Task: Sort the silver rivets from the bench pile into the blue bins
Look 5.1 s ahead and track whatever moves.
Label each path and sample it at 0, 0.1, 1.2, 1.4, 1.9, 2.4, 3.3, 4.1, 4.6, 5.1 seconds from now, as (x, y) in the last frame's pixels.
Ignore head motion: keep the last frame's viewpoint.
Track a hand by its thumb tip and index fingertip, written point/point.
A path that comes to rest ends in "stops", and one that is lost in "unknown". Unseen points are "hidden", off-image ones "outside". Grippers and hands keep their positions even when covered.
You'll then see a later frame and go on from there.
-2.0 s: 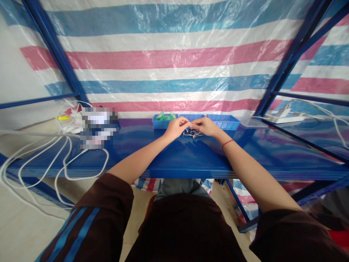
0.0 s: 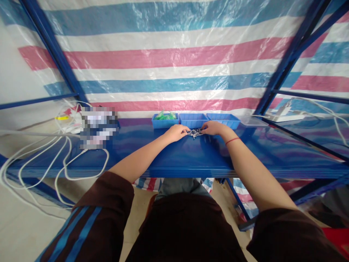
silver rivet: hidden (202, 129) (190, 120) (190, 120) (191, 120) (213, 115) hidden hidden hidden hidden
silver rivet: hidden hidden hidden hidden hidden hidden (195, 126) (188, 122) (189, 119) (215, 111)
left hand: (187, 134)/(190, 132) (190, 136)/(192, 132) (189, 123)/(190, 125) (189, 122)/(191, 125) (188, 121)/(188, 120) (193, 137)/(193, 131) (192, 132)/(192, 128) (191, 125)/(192, 128) (188, 121)/(187, 122) (193, 132)/(192, 130)
right hand: (203, 132)/(202, 131) (204, 133)/(200, 133) (190, 122)/(190, 120) (190, 121)/(190, 121) (191, 121)/(191, 121) (212, 114)/(213, 117) (198, 127)/(195, 128) (189, 122)/(188, 122) (191, 119)/(190, 119) (212, 109)/(209, 115)

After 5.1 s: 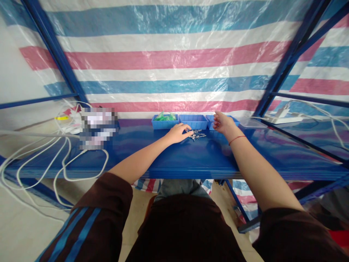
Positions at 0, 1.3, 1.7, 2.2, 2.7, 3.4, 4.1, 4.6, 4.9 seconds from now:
silver rivet: hidden hidden (195, 133) (189, 128) (189, 126) (204, 115) hidden hidden hidden
silver rivet: hidden hidden hidden hidden hidden hidden (196, 135) (191, 127) (190, 124)
left hand: (192, 133)/(191, 131) (192, 137)/(192, 134) (192, 137)/(192, 135) (193, 133)/(190, 134) (191, 131)/(190, 131) (191, 130)/(189, 124) (192, 139)/(193, 136) (190, 129)/(190, 131) (192, 127)/(190, 131)
right hand: (211, 110)/(209, 116) (200, 134)/(196, 135) (200, 136)/(194, 137) (190, 129)/(189, 129) (190, 128)/(190, 128) (202, 115)/(203, 118) (200, 137)/(196, 138) (193, 127)/(191, 128) (191, 125)/(191, 123)

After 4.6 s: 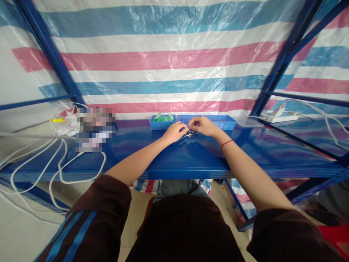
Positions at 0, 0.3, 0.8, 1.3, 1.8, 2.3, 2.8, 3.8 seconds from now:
silver rivet: (189, 127) (188, 124) (187, 124) (194, 120) hidden hidden hidden hidden
silver rivet: hidden hidden hidden hidden hidden (193, 130) (188, 127) (202, 116)
left hand: (188, 129)/(188, 131) (189, 128)/(188, 132) (188, 127)/(188, 129) (188, 126)/(187, 120) (188, 129)/(189, 125) (188, 130)/(189, 128) (191, 132)/(190, 133) (187, 129)/(186, 127)
right hand: (190, 127)/(189, 128) (188, 125)/(189, 124) (189, 125)/(187, 125) (194, 119)/(194, 123) (197, 133)/(194, 133) (195, 131)/(193, 133) (188, 127)/(188, 127) (201, 116)/(201, 120)

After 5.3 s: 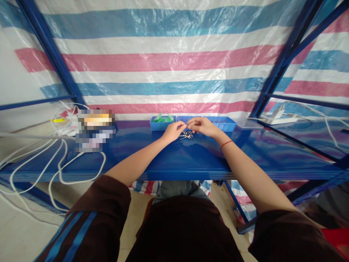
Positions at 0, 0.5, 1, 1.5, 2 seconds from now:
silver rivet: (187, 126) (188, 124) (188, 124) (208, 117) hidden
left hand: (186, 126)/(186, 129) (187, 127)/(189, 127) (186, 125)/(185, 124) stops
right hand: (188, 128)/(187, 126) (188, 124)/(189, 124) (189, 124)/(188, 126) (207, 115)/(204, 122) (198, 131)/(194, 131)

